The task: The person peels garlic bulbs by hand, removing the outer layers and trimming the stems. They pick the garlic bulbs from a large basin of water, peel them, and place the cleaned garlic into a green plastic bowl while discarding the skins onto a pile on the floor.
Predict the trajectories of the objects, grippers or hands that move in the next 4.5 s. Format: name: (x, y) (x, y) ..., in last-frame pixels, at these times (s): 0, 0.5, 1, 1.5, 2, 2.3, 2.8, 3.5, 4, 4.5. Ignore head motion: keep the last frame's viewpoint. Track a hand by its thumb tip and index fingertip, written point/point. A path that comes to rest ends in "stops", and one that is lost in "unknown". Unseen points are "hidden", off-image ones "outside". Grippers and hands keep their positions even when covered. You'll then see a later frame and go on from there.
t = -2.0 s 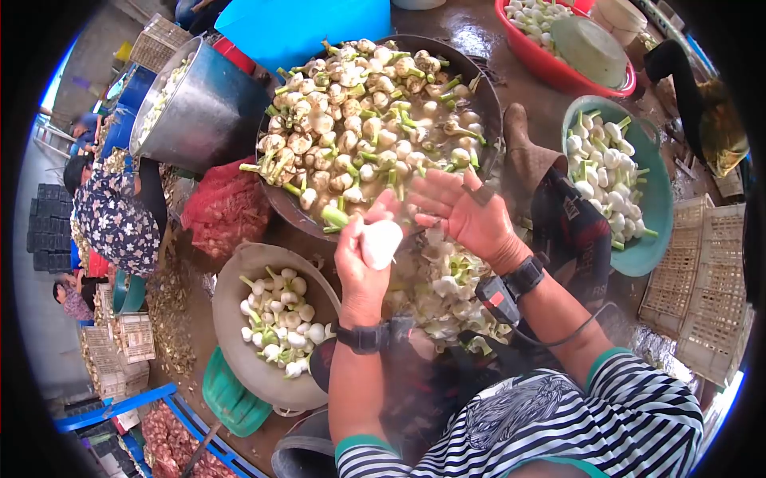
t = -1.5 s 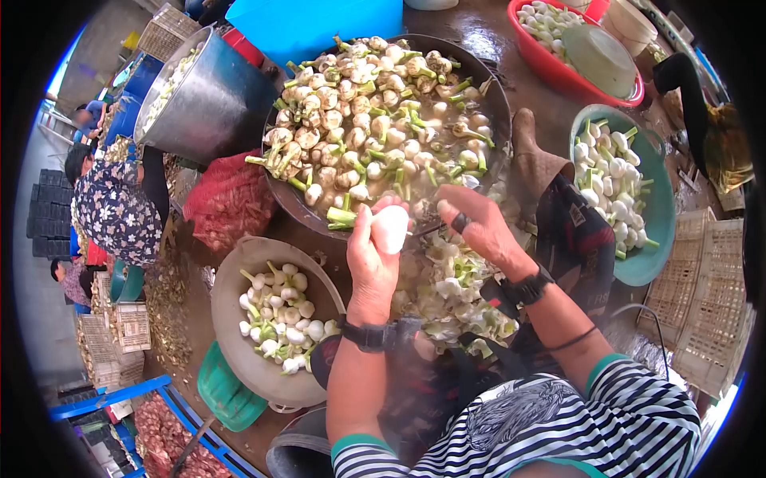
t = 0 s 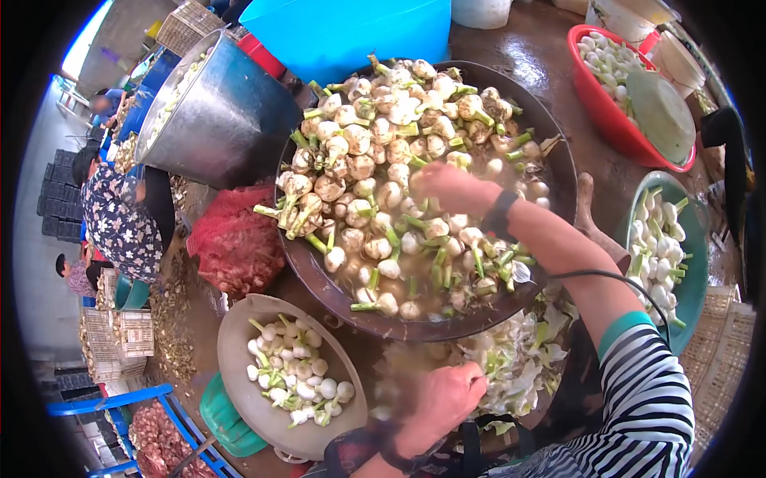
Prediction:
garlic bulb with green stem: hidden (411, 233) (433, 358) (459, 410) (473, 392) (486, 388) (466, 377) hidden hidden (454, 419)
left hand: (489, 380)/(485, 360) (473, 357)/(421, 312) (461, 361)/(430, 335) (476, 414)/(487, 388) (438, 386)/(492, 389) (477, 367)/(496, 349) (457, 363)/(480, 353) (460, 366)/(447, 364) (450, 382)/(444, 368) (473, 430)/(453, 394)
right hand: (429, 199)/(418, 195) (437, 200)/(428, 195) (445, 344)/(456, 339) (505, 401)/(511, 392) (518, 374)/(514, 357) (514, 389)/(509, 362) (513, 379)/(512, 371) (482, 371)/(453, 349) (489, 370)/(465, 332) (511, 414)/(504, 399)

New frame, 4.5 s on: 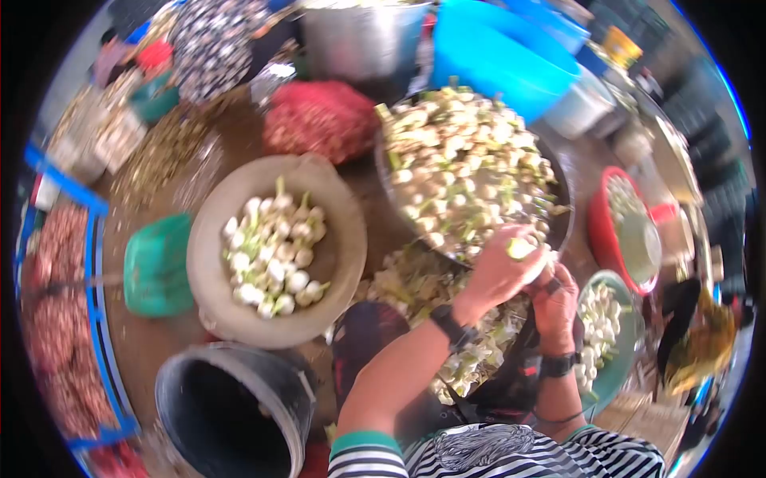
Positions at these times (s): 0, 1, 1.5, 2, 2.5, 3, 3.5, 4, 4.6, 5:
garlic bulb with green stem: (522, 250) (547, 250) (581, 258) (497, 217) hidden hidden hidden hidden hidden hidden
garlic bulb with thick green stem: hidden hidden hidden hidden hidden (521, 221) (525, 227) (536, 231) (532, 232) (537, 222)
left hand: (540, 250)/(529, 229) (539, 259)/(532, 235) (563, 272)/(558, 251) (490, 195)/(498, 199) (462, 173)/(469, 174) (522, 237)/(519, 203) (530, 244)/(521, 214) (537, 249)/(535, 212) (533, 218)/(531, 220) (530, 218)/(534, 208)
right hand: (547, 267)/(542, 259) (546, 268)/(553, 233) (585, 269)/(582, 246) (550, 232)/(548, 223) (513, 210)/(510, 204) (539, 207)/(528, 208) (550, 228)/(539, 219) (557, 232)/(548, 240) (545, 239)/(539, 234) (513, 271)/(513, 265)

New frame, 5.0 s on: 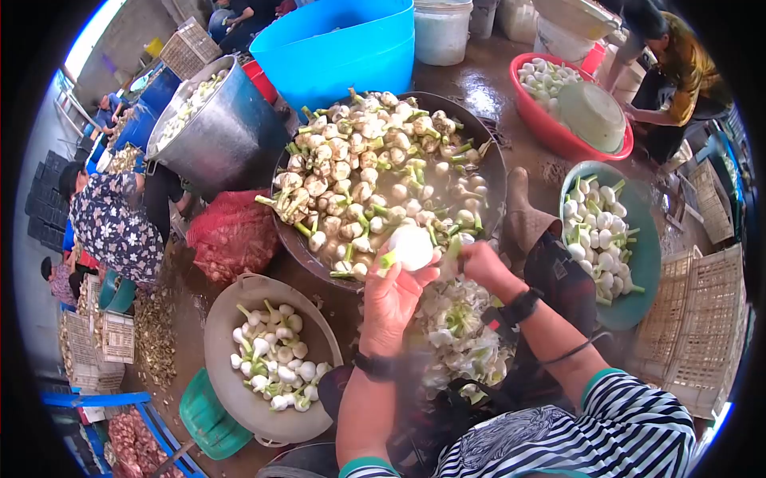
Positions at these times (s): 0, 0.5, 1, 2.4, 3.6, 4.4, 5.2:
garlic bulb with thick green stem: (410, 247) (414, 254) (421, 260) (436, 250) (365, 263) hidden hidden
small garlic bulb with thin stem: hidden hidden hidden hidden hidden (416, 202) (407, 262)
small paring knife: hidden hidden (450, 256) hidden hidden (415, 261) (423, 276)
left hand: (392, 259)/(404, 229) (410, 259)/(409, 241) (410, 263)/(417, 241) (413, 255)/(422, 250) (434, 299)/(428, 285) (424, 261)/(414, 247) (394, 269)/(392, 250)
right hand: (455, 268)/(453, 260) (441, 268)/(435, 251) (451, 249)/(438, 234) (442, 261)/(434, 233) (402, 270)/(384, 246) (424, 203)/(414, 190) (425, 253)/(418, 251)

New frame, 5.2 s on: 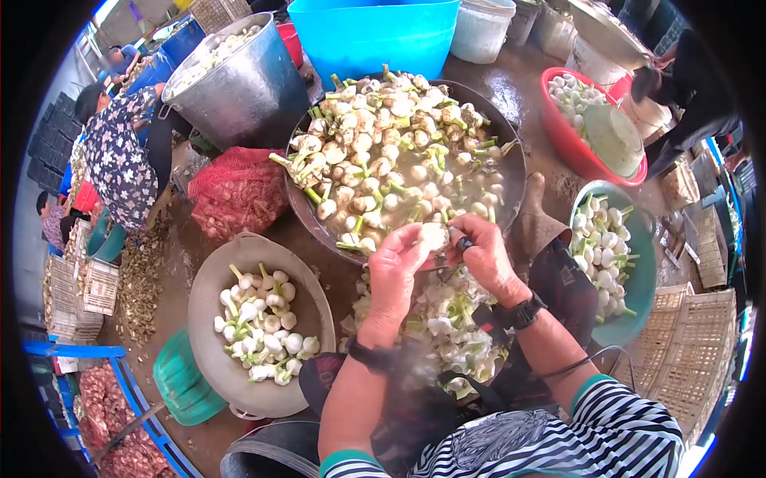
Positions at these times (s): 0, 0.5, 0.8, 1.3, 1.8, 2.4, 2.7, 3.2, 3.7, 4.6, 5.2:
small garlic bulb with thin stem: (432, 238) (418, 234) (429, 237) (425, 237) (436, 242) (446, 248) (440, 249) (442, 251) (442, 253) (417, 255) (423, 264)
small paring knife: (445, 255) (447, 255) (448, 256) (450, 257) (457, 260) (463, 261) (465, 261) (463, 255) hidden hidden hidden
left hand: (420, 242)/(418, 223) (408, 241)/(408, 218) (427, 242)/(420, 223) (416, 239)/(417, 221) (440, 254)/(435, 227) (434, 250)/(437, 226) (439, 252)/(439, 223) (446, 255)/(435, 218) (445, 250)/(441, 227) (407, 240)/(417, 234) (424, 251)/(424, 229)
right hand: (452, 231)/(444, 229) (466, 278)/(453, 264) (458, 246)/(448, 236) (463, 259)/(452, 250) (471, 258)/(453, 233) (481, 273)/(471, 264) (491, 250)/(468, 234) (468, 254)/(456, 247) (467, 263)/(453, 249) (491, 294)/(486, 291) (447, 198)/(446, 197)

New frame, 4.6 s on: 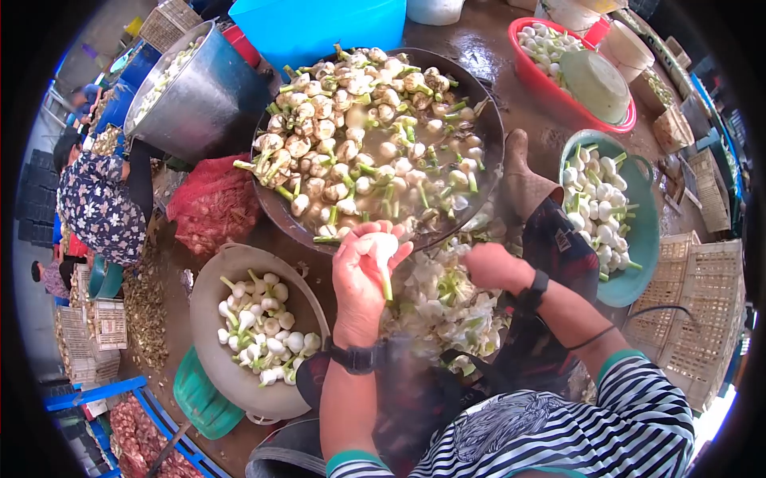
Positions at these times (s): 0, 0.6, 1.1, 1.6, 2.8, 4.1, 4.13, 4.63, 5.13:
small garlic bulb with thin stem: (379, 249) (392, 255) (392, 254) hidden (387, 265) hidden hidden (371, 271) hidden
small garlic bulb with green stem: hidden hidden (392, 196) (393, 221) (386, 227) (411, 234) (409, 237) (354, 245) (249, 477)
left hand: (366, 235)/(377, 226) (390, 240)/(388, 216) (383, 215)/(377, 208) (398, 239)/(382, 216) (379, 232)/(384, 210) (413, 236)/(408, 236) (410, 235)/(408, 234) (333, 234)/(351, 227) (237, 466)/(235, 457)
right hand: (478, 270)/(473, 268) (420, 173)/(419, 171) (402, 205)/(391, 183) (426, 233)/(408, 216) (429, 234)/(394, 213) (431, 222)/(425, 221) (433, 220)/(425, 220) (442, 274)/(432, 268) (446, 256)/(441, 254)

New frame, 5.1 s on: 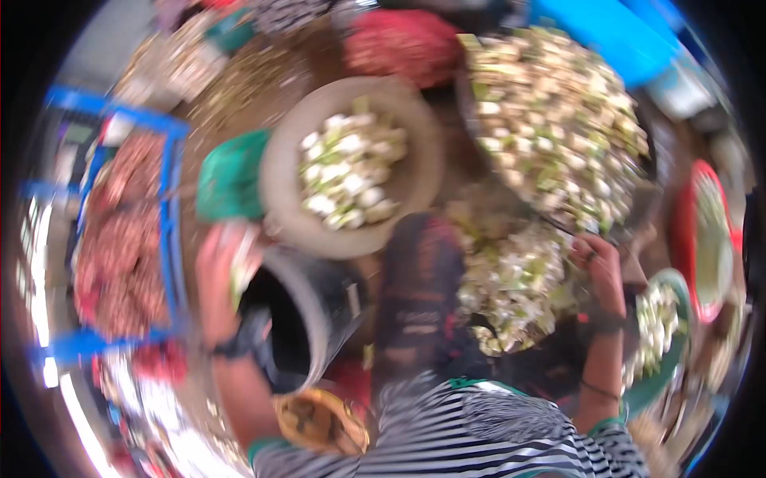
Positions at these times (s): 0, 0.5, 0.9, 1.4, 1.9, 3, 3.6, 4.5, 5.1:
white garlic bulb with pale stem: hidden hidden (596, 176) (593, 168) (620, 211) hidden hidden hidden hidden
large garlic bulb with green stem: hidden hidden hidden hidden hidden (619, 208) (592, 185) (595, 184) (588, 181)
left hand: (245, 241)/(251, 232) (537, 136)/(541, 136) (582, 177)/(579, 172) (601, 189)/(593, 147) (595, 218)/(594, 179) (596, 211)/(593, 199) (602, 210)/(596, 162) (605, 204)/(597, 171) (585, 152)/(592, 180)
right hand: (583, 242)/(575, 238) (606, 191)/(607, 182) (606, 169)/(603, 168) (632, 174)/(611, 157) (634, 222)/(631, 204) (623, 205)/(616, 196) (614, 178)/(608, 168) (617, 204)/(616, 178) (612, 203)/(617, 187)

